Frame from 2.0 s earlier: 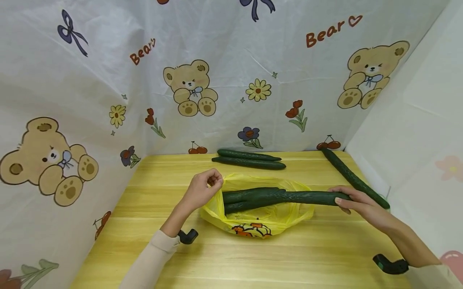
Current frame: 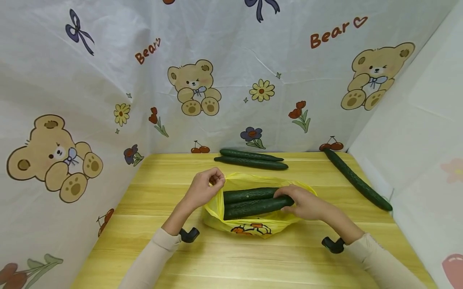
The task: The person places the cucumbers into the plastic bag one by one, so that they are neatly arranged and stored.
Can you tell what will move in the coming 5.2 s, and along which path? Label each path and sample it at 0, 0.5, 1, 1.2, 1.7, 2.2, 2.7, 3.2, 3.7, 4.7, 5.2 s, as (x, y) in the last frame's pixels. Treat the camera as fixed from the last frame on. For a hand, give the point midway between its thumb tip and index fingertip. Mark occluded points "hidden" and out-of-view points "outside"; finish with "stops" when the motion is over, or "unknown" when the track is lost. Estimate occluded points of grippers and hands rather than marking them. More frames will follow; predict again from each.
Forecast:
long dark green cucumber: (356, 181) (356, 181) (356, 181) (356, 181) (356, 181) (356, 181) (356, 181) (354, 180) (355, 179) (355, 172) (351, 171)
right hand: (281, 204) (284, 210) (289, 207) (294, 204) (318, 196) (351, 194) (378, 194) (377, 197) (377, 192) (375, 189) (373, 190)

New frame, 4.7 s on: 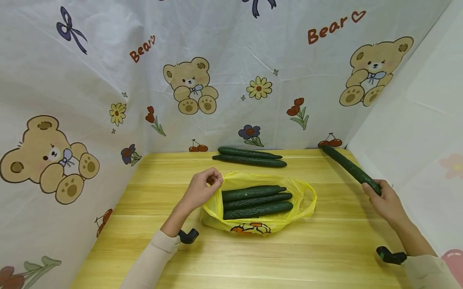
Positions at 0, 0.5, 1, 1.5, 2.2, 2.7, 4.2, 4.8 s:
long dark green cucumber: (353, 169) (349, 169) (342, 168) (331, 169) (317, 172) (304, 189) (254, 199) (254, 203)
right hand: (373, 186) (371, 187) (369, 188) (363, 189) (357, 190) (346, 197) (278, 196) (277, 197)

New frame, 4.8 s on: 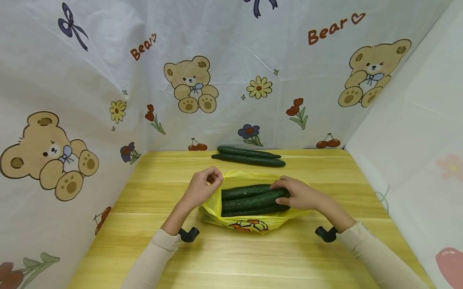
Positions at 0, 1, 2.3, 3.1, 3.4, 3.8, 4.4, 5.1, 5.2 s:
long dark green cucumber: (249, 160) (249, 160) (249, 160) (248, 160) (247, 159) (247, 153) (252, 147) (262, 150) (265, 150)
right hand: (276, 196) (278, 191) (279, 164) (277, 164) (273, 163) (274, 151) (278, 145) (300, 154) (303, 155)

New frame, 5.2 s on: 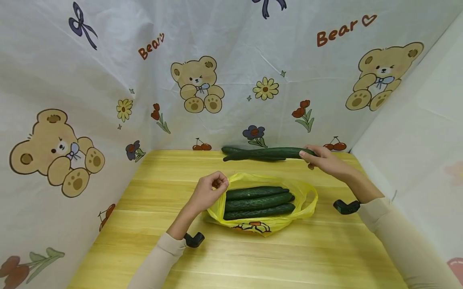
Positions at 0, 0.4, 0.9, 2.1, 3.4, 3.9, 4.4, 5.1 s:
long dark green cucumber: (271, 153) (282, 157) (297, 166) (269, 185) (256, 189) stops
right hand: (308, 158) (326, 164) (346, 173) (316, 184) (280, 183) (280, 188) (281, 186) (286, 162)

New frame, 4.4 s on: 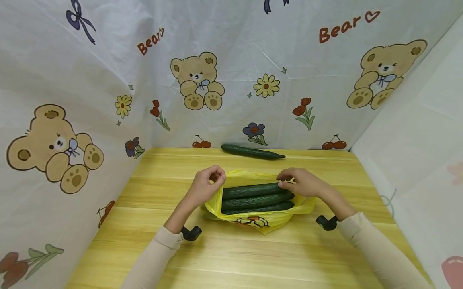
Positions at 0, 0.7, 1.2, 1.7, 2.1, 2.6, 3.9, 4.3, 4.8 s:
tapered dark green cucumber: (252, 153) (252, 153) (252, 153) (252, 153) (252, 153) (252, 150) (263, 149) (276, 147) (290, 148)
right hand: (281, 183) (287, 160) (282, 147) (280, 146) (277, 154) (280, 156) (299, 148) (314, 149) (338, 152)

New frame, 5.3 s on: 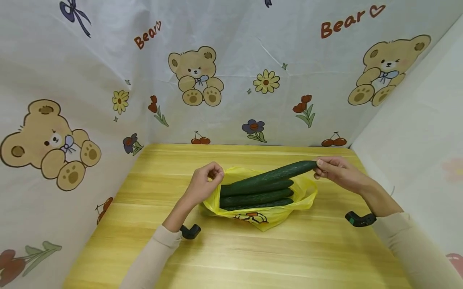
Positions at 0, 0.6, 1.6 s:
tapered dark green cucumber: (270, 177) (252, 189) (257, 188)
right hand: (322, 169) (288, 176) (295, 193)

